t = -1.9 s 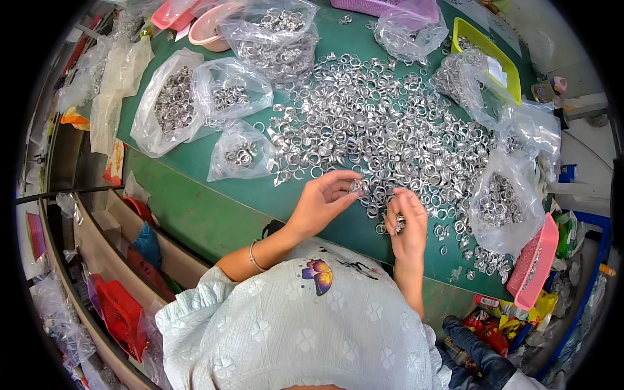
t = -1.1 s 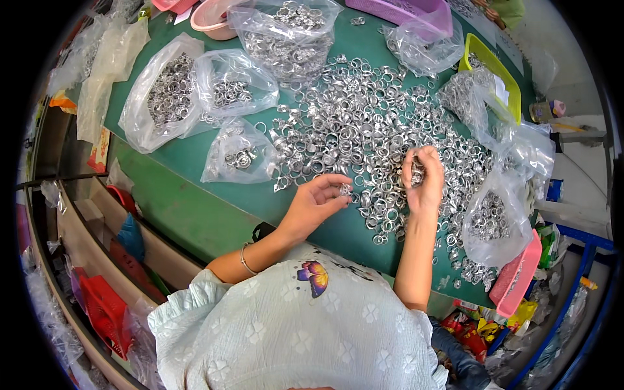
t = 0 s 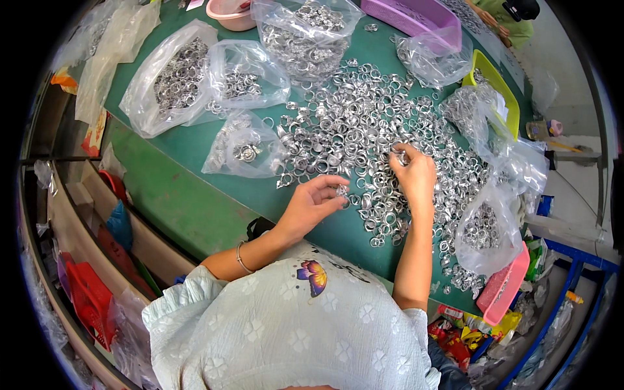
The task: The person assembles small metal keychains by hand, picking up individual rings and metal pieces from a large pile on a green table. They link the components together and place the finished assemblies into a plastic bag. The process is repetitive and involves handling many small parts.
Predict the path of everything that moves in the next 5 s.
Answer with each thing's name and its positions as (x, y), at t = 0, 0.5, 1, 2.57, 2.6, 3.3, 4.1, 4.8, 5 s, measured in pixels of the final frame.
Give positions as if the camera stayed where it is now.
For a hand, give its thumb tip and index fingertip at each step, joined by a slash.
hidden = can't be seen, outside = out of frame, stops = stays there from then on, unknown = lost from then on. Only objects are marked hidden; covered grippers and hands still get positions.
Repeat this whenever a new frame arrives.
small bunch of silver rings: (342, 190) (342, 190) (346, 193) (357, 205) (356, 205) (340, 184) (349, 191) (345, 194) (345, 195)
handful of silver rings: (402, 158) (413, 165) (414, 198) (370, 229) (370, 229) (383, 216) (371, 208) (360, 192) (365, 194)
left hand: (342, 202)/(347, 185) (343, 201)/(347, 185) (347, 204)/(351, 187) (359, 216)/(373, 198) (358, 217)/(372, 200) (336, 186)/(348, 175) (334, 172)/(362, 175) (347, 172)/(372, 170) (351, 173)/(378, 169)
right hand: (393, 155)/(397, 149) (407, 160)/(406, 155) (421, 174)/(413, 194) (388, 190)/(354, 198) (387, 190)/(353, 197) (401, 195)/(387, 195) (398, 193)/(379, 192) (362, 202)/(367, 178) (361, 202)/(364, 186)

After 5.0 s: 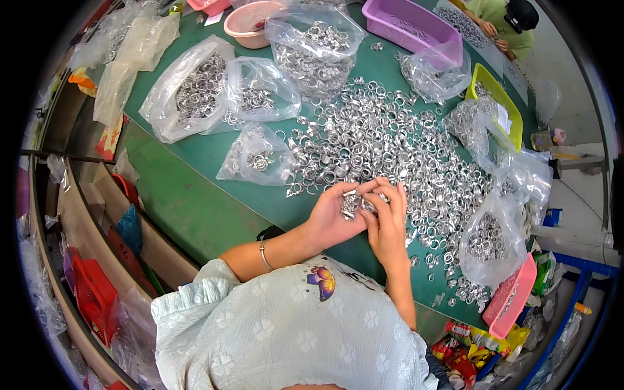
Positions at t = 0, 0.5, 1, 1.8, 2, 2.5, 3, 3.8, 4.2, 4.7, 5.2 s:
handful of silver rings: (369, 204) (416, 205) (414, 224) hidden hidden hidden hidden hidden hidden hidden hidden
small bunch of silver rings: hidden hidden hidden hidden hidden (364, 185) (320, 222) (316, 227) (315, 226) (315, 216) (317, 227)
left hand: (355, 183)/(381, 180) (353, 180)/(363, 176) (333, 30)/(333, 22) (343, 221)/(349, 207) (337, 212)/(345, 200) (325, 200)/(331, 186) (331, 202)/(343, 210) (332, 210)/(343, 203) (331, 209)/(342, 202) (315, 189)/(336, 199) (329, 206)/(339, 207)
right hand: (365, 211)/(368, 196) (429, 203)/(424, 192) (426, 212)/(416, 214) (363, 183)/(364, 179) (374, 178)/(377, 175) (354, 172)/(351, 174) (354, 147)/(357, 133) (349, 147)/(353, 138) (359, 152)/(361, 141) (339, 203)/(334, 183) (326, 146)/(322, 139)

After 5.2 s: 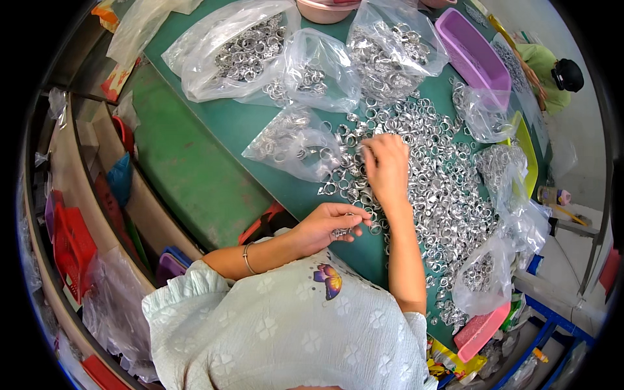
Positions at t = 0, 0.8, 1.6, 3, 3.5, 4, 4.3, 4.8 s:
small bunch of silver rings: (341, 232) (345, 232) (351, 199) hidden hidden (360, 210) (358, 210) (356, 200)
left hand: (359, 214)/(367, 216) (365, 215)/(373, 206) (370, 204)/(372, 200) (375, 211)/(379, 206) (377, 221)/(384, 216) (373, 191)/(386, 194) (369, 187)/(382, 190) (361, 173)/(386, 183)
right hand: (367, 150)/(367, 142) (409, 186)/(410, 167) (388, 204)/(391, 187) (520, 205)/(521, 202) (396, 146)/(403, 137) (426, 164)/(422, 158) (435, 170)/(424, 163) (427, 181)/(409, 171)

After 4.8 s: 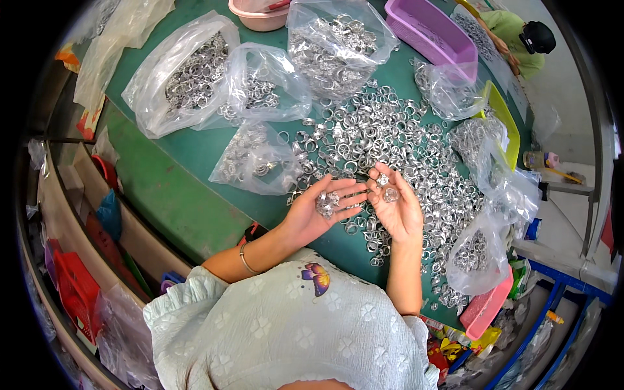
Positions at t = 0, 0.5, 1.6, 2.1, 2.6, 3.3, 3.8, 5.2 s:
small bunch of silver rings: (327, 204) (327, 203) (339, 201) (356, 189) (333, 206) (329, 210) (333, 200) (328, 201)
left hand: (327, 176)/(355, 182) (323, 173)/(354, 174) (332, 177)/(356, 169) (345, 179)/(364, 162) (337, 201)/(346, 185) (340, 190)/(351, 183) (356, 205)/(358, 179) (349, 203)/(352, 178)
right hand: (397, 173)/(378, 165) (392, 185)/(381, 165) (328, 221)/(349, 190) (368, 193)/(372, 187) (367, 144)/(370, 136) (376, 167)/(379, 168) (372, 186)/(361, 193) (356, 196)/(354, 193)

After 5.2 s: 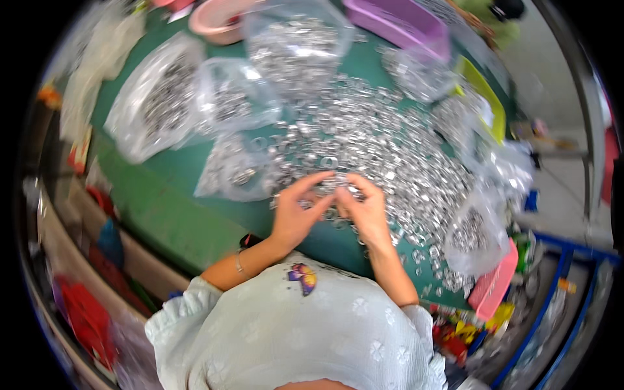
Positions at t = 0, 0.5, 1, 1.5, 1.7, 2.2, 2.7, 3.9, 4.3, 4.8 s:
small bunch of silver rings: (310, 200) (321, 214) (323, 226) (321, 212) (315, 209) (314, 206) hidden hidden hidden hidden
left hand: (331, 199)/(331, 173) (341, 216)/(349, 190) (345, 227)/(353, 213) (340, 213)/(348, 204) (336, 206)/(343, 197) (334, 200)/(342, 193) (335, 202)/(342, 195) (349, 221)/(354, 214) (350, 223)/(356, 216) unknown
right hand: (338, 191)/(336, 188) (387, 211)/(385, 209) (443, 215)/(433, 216) (346, 128)/(349, 120) (346, 163)/(346, 153) (366, 117)/(371, 113) (429, 206)/(430, 200) (465, 227)/(468, 224) (476, 249)/(470, 251) (479, 237)/(479, 238)

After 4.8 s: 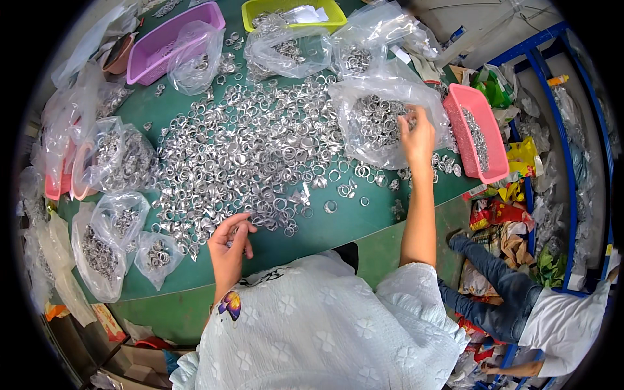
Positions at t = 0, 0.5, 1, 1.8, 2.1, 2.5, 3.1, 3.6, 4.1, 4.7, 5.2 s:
small bunch of silver rings: hidden hidden hidden (257, 201) (249, 202) (169, 243) hidden hidden hidden hidden hidden
right hand: (402, 116)/(406, 117) (393, 111)/(393, 110) (331, 160)/(325, 161) (392, 132)/(393, 117) (359, 140)/(362, 118) (268, 213)/(259, 204) (260, 207)/(249, 182) (271, 203)/(254, 185) (221, 200)/(207, 189) (245, 201)/(243, 196) (259, 193)/(259, 187)

